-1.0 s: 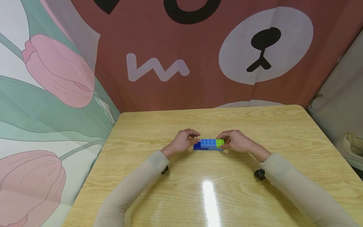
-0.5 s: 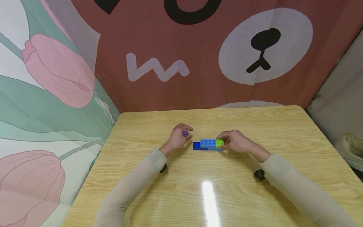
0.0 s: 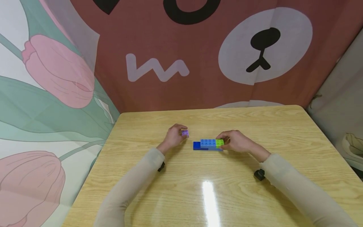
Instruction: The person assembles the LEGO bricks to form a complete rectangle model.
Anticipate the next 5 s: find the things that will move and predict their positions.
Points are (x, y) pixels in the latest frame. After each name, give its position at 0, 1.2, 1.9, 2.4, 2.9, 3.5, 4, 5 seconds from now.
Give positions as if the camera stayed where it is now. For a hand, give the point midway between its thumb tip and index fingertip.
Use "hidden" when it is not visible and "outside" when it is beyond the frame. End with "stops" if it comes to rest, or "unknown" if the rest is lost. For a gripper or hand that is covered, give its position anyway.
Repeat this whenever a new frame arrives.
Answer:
small purple LEGO brick: (185, 134) (187, 135) (190, 136) (194, 139) (196, 142) stops
left hand: (188, 133) (189, 136) (192, 137) (196, 140) (198, 142) stops

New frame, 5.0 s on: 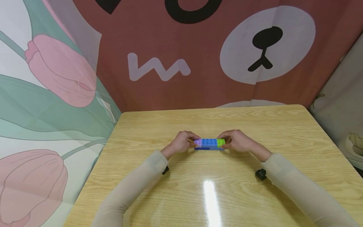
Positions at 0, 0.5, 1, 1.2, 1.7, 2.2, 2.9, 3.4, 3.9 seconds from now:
small purple LEGO brick: (198, 143) (198, 143) (198, 142) (198, 142) (198, 142) (198, 140) (198, 138) (197, 136) (198, 135)

